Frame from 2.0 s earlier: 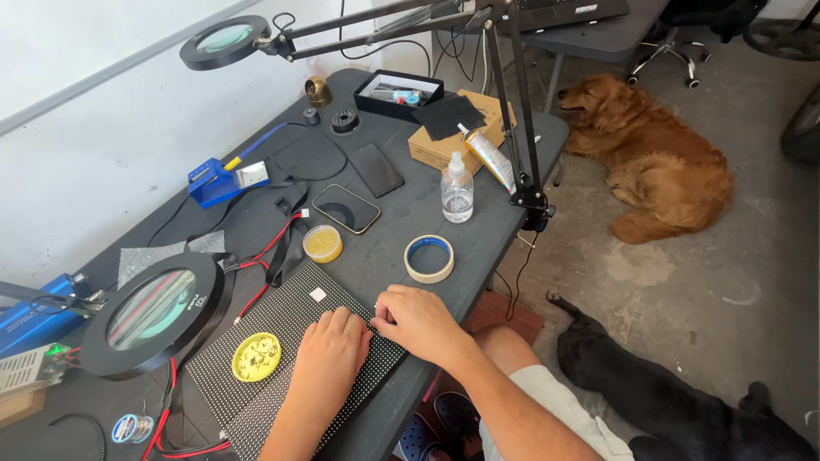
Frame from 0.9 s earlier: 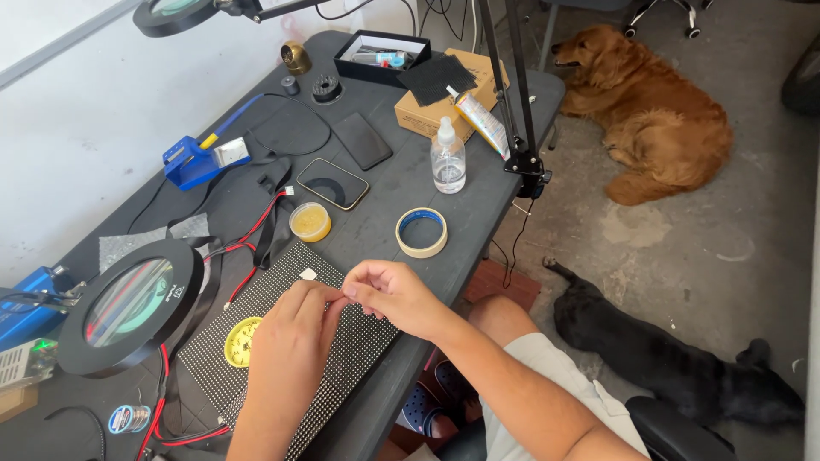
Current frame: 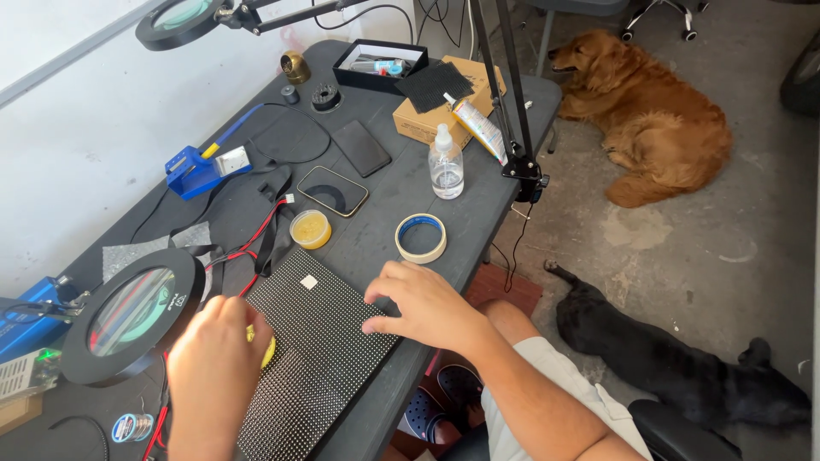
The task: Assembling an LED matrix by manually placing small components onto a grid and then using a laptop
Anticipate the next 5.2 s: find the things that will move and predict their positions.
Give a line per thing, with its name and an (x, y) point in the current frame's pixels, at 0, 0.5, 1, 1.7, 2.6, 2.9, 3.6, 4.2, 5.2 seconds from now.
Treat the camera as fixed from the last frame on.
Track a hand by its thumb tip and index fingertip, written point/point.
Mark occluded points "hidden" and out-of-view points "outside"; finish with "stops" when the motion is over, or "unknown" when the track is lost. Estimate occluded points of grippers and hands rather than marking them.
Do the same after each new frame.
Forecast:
small square piece of white tape: hidden hidden hidden hidden hidden hidden (347, 306) (346, 304) (424, 310)
left hand: (256, 317)/(247, 329) (233, 345)/(227, 350) (234, 348)/(232, 353) (363, 330)/(358, 306) (372, 337)/(370, 337) (372, 331)/(364, 337) (349, 314)/(341, 312) (346, 311)/(338, 313) (253, 326)/(239, 339)
right hand: (363, 330)/(371, 305) (377, 335)/(383, 325) (378, 334)/(388, 329) (377, 346)/(389, 337) (390, 343)/(398, 344) (388, 338)/(397, 340) (348, 301)/(353, 307) (349, 301)/(349, 310) (336, 363)/(331, 332)

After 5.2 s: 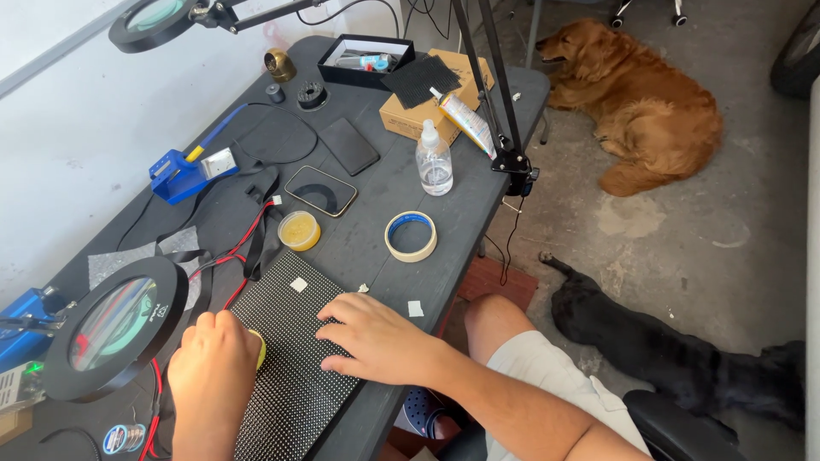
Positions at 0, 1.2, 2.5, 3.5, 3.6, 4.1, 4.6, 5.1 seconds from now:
left hand: (242, 333)/(228, 347) (319, 336)/(324, 321) (308, 324)/(317, 311) (249, 331)/(243, 324) (217, 349)/(216, 341) (211, 362)/(217, 351) (220, 361)/(225, 349) (303, 332)/(294, 316)
right hand: (326, 368)/(320, 336) (326, 370)/(340, 342) (330, 350)/(332, 326) (330, 335)/(327, 321) (330, 332)/(327, 322) (327, 323)/(329, 322) stops

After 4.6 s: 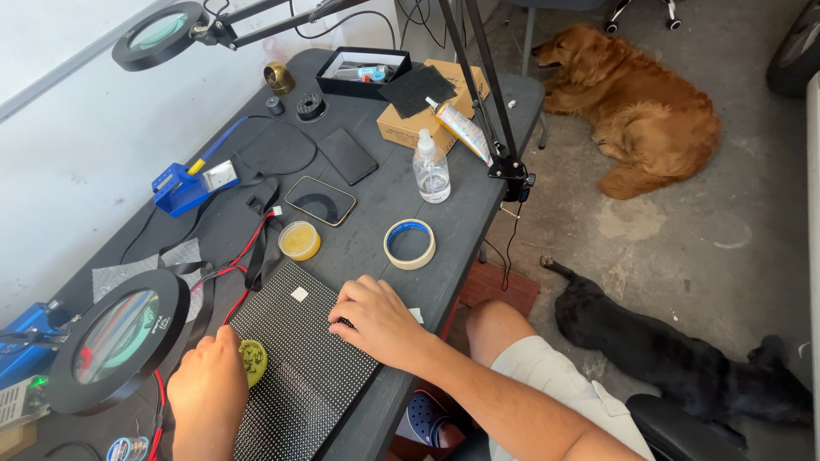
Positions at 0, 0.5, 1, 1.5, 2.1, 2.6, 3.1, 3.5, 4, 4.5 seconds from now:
left hand: (224, 368)/(228, 357) (305, 338)/(296, 323) (328, 341)/(322, 324) (333, 346)/(325, 337) (337, 355)/(325, 357) (338, 362)/(327, 363) (339, 369)/(326, 372) (337, 374)/(323, 381) (334, 368)/(322, 385) (331, 372)/(321, 384)
right hand: (329, 331)/(332, 324) (330, 326)/(335, 324) (334, 325)/(342, 321) (337, 323)/(344, 320) stops

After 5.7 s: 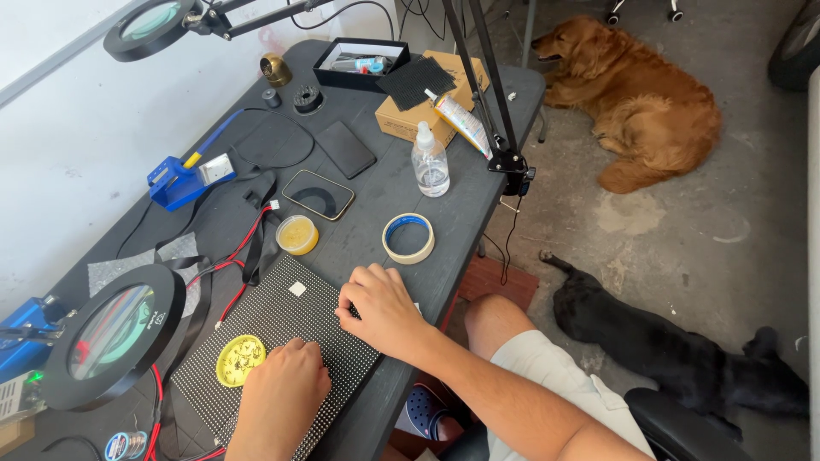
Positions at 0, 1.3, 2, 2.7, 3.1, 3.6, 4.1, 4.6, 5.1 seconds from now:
left hand: (315, 366)/(307, 377) (300, 371)/(295, 381) (284, 356)/(275, 369) (218, 358)/(214, 363) (206, 353)/(201, 359) (209, 348)/(205, 357) (229, 339)/(222, 354) (233, 336)/(227, 349) (179, 354)/(171, 358)
right hand: (338, 309)/(348, 311) (335, 315)/(343, 312) (337, 315)/(343, 314) (344, 311)/(350, 315) (342, 313)/(348, 316) (339, 313)/(347, 313) (337, 316)/(345, 313) (336, 312)/(341, 313) (324, 327)/(330, 324)

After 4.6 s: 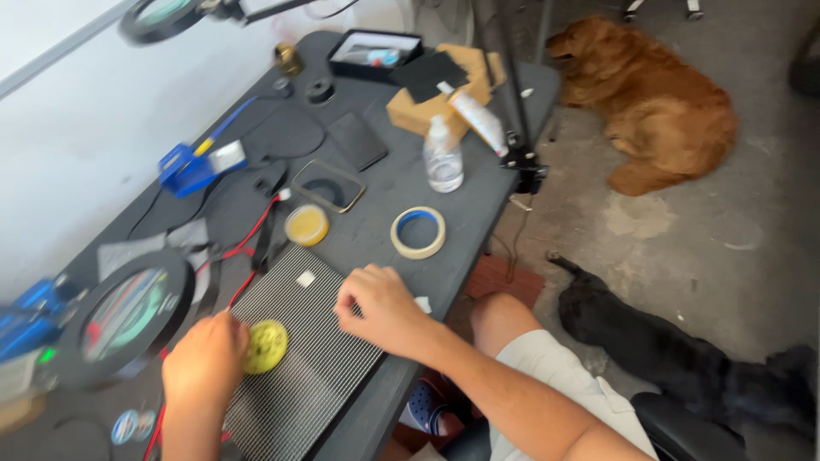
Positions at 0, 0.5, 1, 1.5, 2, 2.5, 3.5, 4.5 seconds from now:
left hand: (238, 328)/(232, 341) (184, 344)/(176, 347) (222, 331)/(208, 332) (226, 343)/(218, 338) (217, 343)/(218, 359) (206, 349)/(209, 364) (212, 351)/(209, 357) (217, 348)/(203, 355)
right hand: (342, 309)/(348, 310) (329, 323)/(335, 320) (327, 324)/(333, 324) (332, 327)/(344, 324) (341, 323)/(346, 324) stops

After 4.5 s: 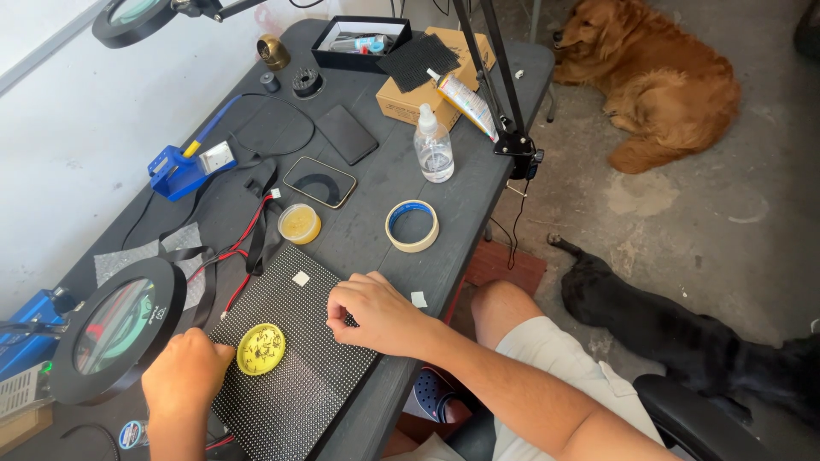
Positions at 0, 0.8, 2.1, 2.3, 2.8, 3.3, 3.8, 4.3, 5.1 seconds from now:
left hand: (213, 350)/(200, 357) (234, 330)/(224, 336) (211, 346)/(203, 345) (211, 348)/(204, 346) (213, 352)/(202, 357) (210, 353)/(212, 350) (197, 369)/(212, 364) (201, 362)/(210, 363) (203, 359)/(204, 365)
right hand: (335, 326)/(343, 324) (319, 320)/(322, 316) (336, 338)/(334, 321) (342, 341)/(343, 321) (339, 342)/(340, 319) stops

